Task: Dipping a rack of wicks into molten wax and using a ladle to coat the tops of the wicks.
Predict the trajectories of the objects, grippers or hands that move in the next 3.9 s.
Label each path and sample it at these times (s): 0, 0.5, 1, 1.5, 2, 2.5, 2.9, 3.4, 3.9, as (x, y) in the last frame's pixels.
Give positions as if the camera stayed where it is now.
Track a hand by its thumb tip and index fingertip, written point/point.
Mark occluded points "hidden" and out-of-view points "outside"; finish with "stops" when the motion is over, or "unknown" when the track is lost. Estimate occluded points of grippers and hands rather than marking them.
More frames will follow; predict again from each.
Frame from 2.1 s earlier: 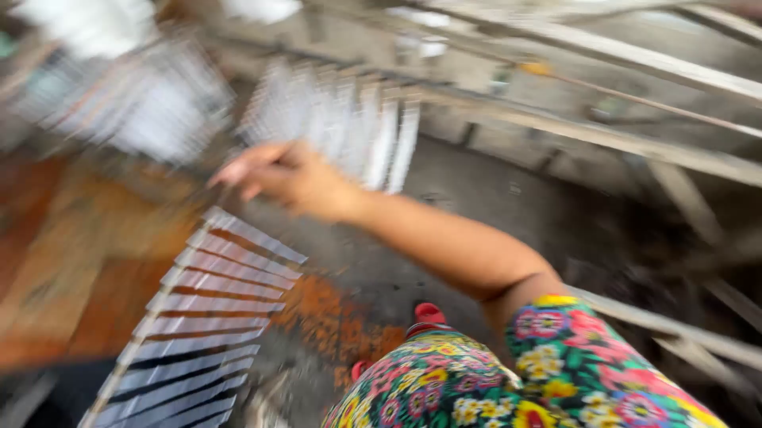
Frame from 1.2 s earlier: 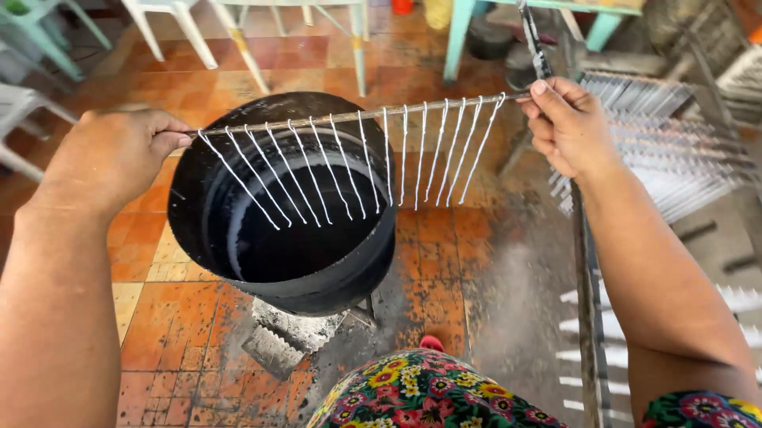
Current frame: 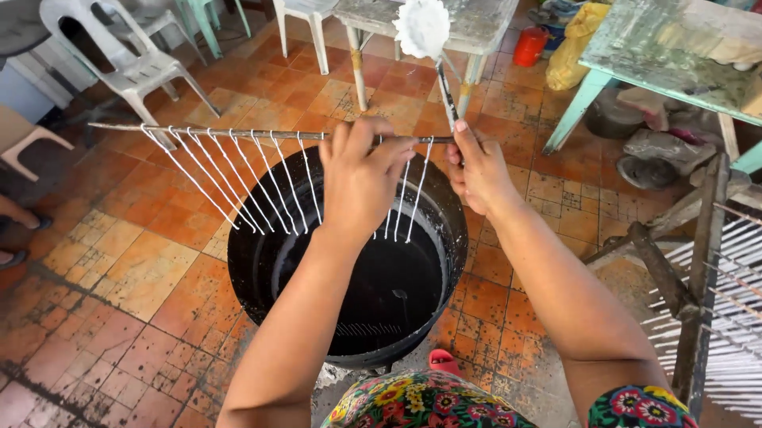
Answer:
wooden stick with hanging white wicks: (286, 136) (303, 150) (317, 145) (335, 143) (379, 141) (332, 159) (349, 169) (336, 187) (302, 184)
wax-coated metal ladle: (442, 78) (441, 71) (445, 61) (447, 53) (446, 62) (436, 58) (433, 74) (429, 143) (427, 247)
left hand: (409, 148)/(407, 145) (433, 137)/(430, 132) (431, 123)/(422, 106) (326, 124)/(325, 121) (380, 142)/(374, 142) (232, 183)/(230, 183) (289, 209)/(279, 194) (254, 237)/(258, 229) (248, 221)/(242, 217)
right hand: (460, 119)/(451, 150) (457, 111)/(450, 142) (462, 101)/(459, 126) (472, 83)/(473, 102) (472, 86)/(475, 109) (469, 83)/(477, 99) (467, 93)/(479, 109) (464, 151)/(450, 151) (441, 231)/(443, 238)

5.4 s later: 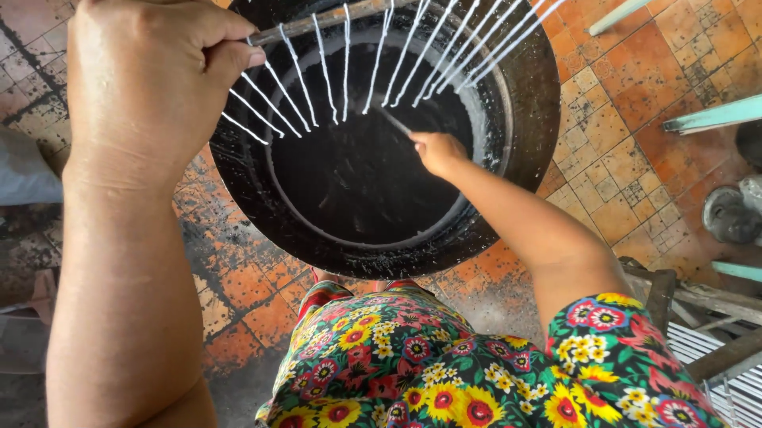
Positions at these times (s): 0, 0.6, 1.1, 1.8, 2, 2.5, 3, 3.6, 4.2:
wooden stick with hanging white wicks: (327, 19) (350, 28) (360, 40) (390, 137) (388, 136) (371, 129) (366, 128) (365, 128) (362, 75)
wax-coated metal ladle: (396, 122) (406, 210) (335, 148) (434, 231) (429, 225) (427, 206) (425, 193) (425, 191) (509, 159)
left hand: (245, 40)/(245, 37) (280, 46)/(262, 63) (300, 50)/(273, 69) (336, 153)/(335, 151) (337, 156)/(334, 155) (335, 149)/(332, 148) (334, 147)/(331, 147) (332, 148)/(328, 148) (306, 98)/(305, 104)
right hand: (423, 144)/(412, 137) (428, 208)/(420, 209) (362, 174)/(353, 167) (487, 275)/(472, 264) (482, 274)/(466, 260) (480, 265)/(468, 236) (475, 253)/(466, 225) (473, 251)/(465, 223) (509, 251)/(510, 223)

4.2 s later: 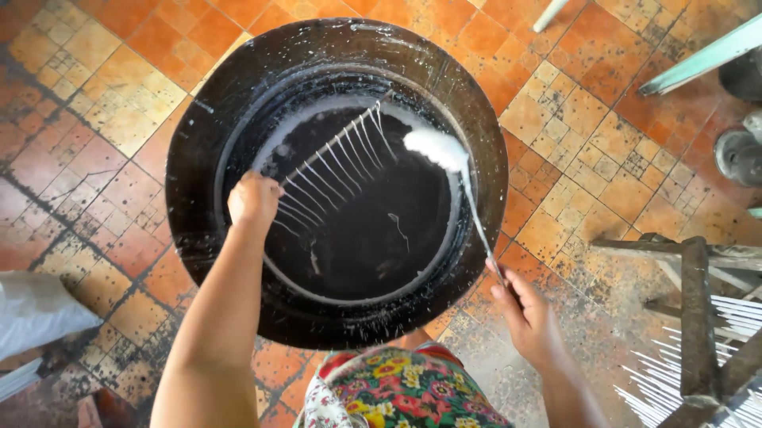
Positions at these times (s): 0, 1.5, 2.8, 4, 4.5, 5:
wooden stick with hanging white wicks: (321, 151) (350, 188) (349, 181) (262, 133) (220, 79) outside
wax-coated metal ladle: (469, 200) (545, 120) (576, 121) (600, 144) (560, 165) (558, 181)
left hand: (276, 187)/(278, 192) (325, 220)/(321, 218) (322, 216)/(317, 215) (139, 209)/(143, 223) (30, 195)/(58, 209) (23, 89)/(16, 92)
right hand: (497, 291)/(490, 261) (504, 198)/(501, 192) (525, 198)/(514, 184) (480, 109)/(483, 97) (453, 144)/(455, 135) (471, 171)/(470, 165)

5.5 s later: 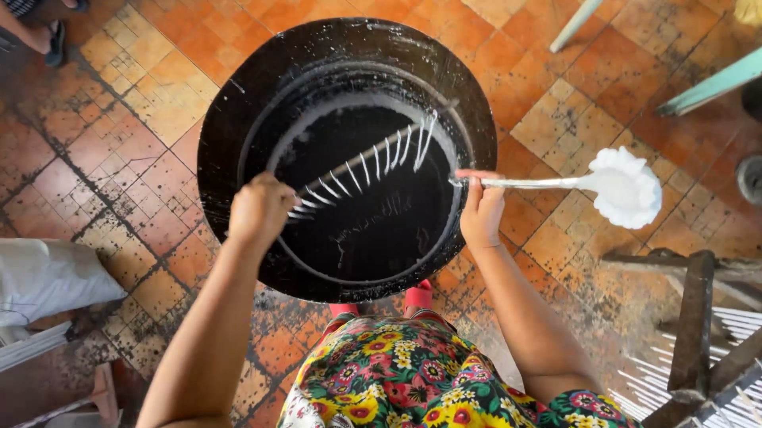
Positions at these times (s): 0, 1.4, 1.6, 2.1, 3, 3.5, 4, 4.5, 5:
wooden stick with hanging white wicks: (345, 166) (358, 187) (357, 182) (336, 143) (296, 82) (302, 71) (266, 64) (282, 45) (283, 52)
wax-coated metal ladle: (554, 183) (561, 198) (564, 200) (576, 168) outside outside outside outside outside
left hand: (292, 200)/(290, 195) (331, 209)/(329, 209) (329, 206)/(326, 205) (290, 170)/(287, 169) (184, 113)/(182, 105) (307, 51)/(301, 31) (412, 55)/(406, 63) (244, 2)/(248, 10) (249, 48)/(250, 50)
right hand: (472, 172)/(469, 174) (478, 178)/(475, 173) (480, 178)/(477, 175) (481, 163)/(476, 158) (506, 27)/(492, 32) (508, 49)/(494, 59) (496, 53)/(483, 60) (519, 33)/(503, 39) (531, 25)/(512, 33)

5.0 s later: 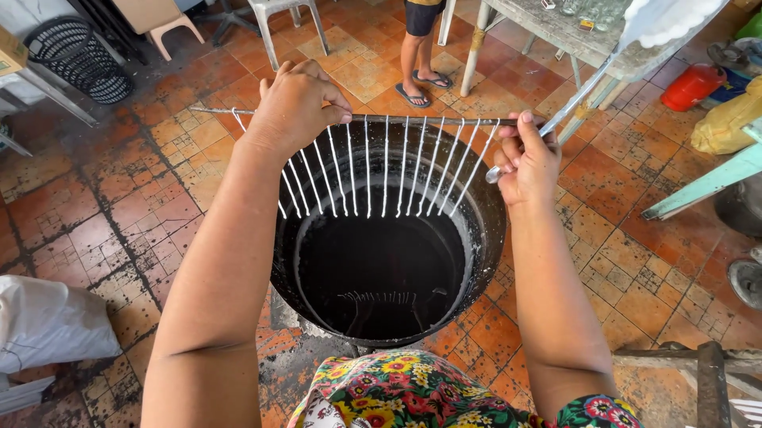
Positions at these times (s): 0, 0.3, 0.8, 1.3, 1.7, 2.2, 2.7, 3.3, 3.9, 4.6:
wooden stick with hanging white wicks: (369, 119) (361, 115) (365, 121) (384, 155) (388, 238) (388, 256) (387, 258) (387, 258) (365, 196) (366, 152)
wax-coated metal ladle: (595, 78) (598, 76) (603, 81) (574, 113) (546, 179) (544, 231) (557, 231) (557, 229) (540, 195) (414, 288)
left hand: (349, 115)/(348, 116) (314, 90)/(314, 83) (269, 114)/(272, 113) (333, 167)/(332, 155) (350, 248)/(347, 243) (366, 264)/(363, 261) (366, 266)/(364, 264) (363, 268)/(361, 266) (339, 203)/(332, 202) (336, 163)/(328, 161)
right hand: (524, 114)/(513, 118) (527, 113)/(516, 117) (535, 114)/(524, 119) (520, 141)/(511, 146) (507, 212)/(507, 203) (495, 258)/(498, 240) (496, 257)/(500, 238) (496, 254)/(503, 236) (507, 249)/(507, 233) (437, 285)/(433, 290)

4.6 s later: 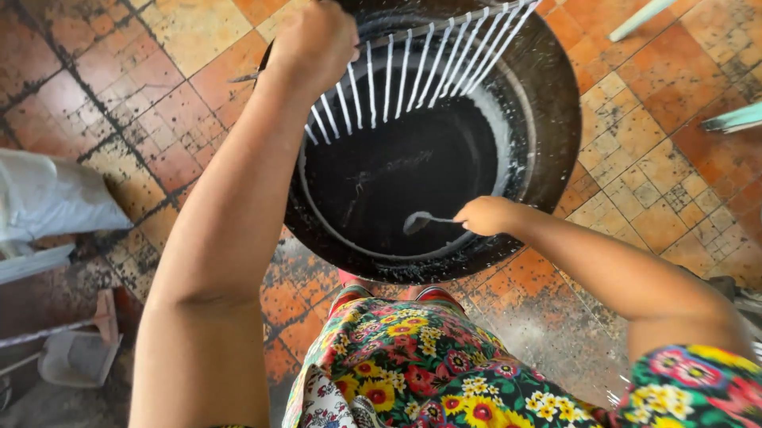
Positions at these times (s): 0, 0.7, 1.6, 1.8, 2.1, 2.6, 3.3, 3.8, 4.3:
wooden stick with hanging white wicks: (399, 37) (395, 37) (406, 39) (402, 41) (398, 34) (401, 43) (398, 51) (403, 64) (404, 64)
wax-coated metal ladle: (437, 220) (378, 137) (413, 134) (427, 117) (391, 206) (450, 162) (392, 220) (482, 167) (489, 68)
left hand: (354, 52)/(341, 46) (352, 51)/(342, 50) (363, 57)/(359, 54) (358, 55)/(357, 54) (352, 47)/(351, 50) (350, 58)/(355, 61) (349, 62)/(333, 67) (364, 77)/(361, 77) (360, 75)/(355, 79)
right hand: (466, 222)/(458, 223) (392, 162)/(385, 152) (426, 154)/(421, 145) (433, 137)/(430, 125) (418, 209)/(408, 205) (468, 174)/(461, 169) (418, 218)/(408, 217) (503, 173)/(507, 175) (526, 105)/(522, 85)

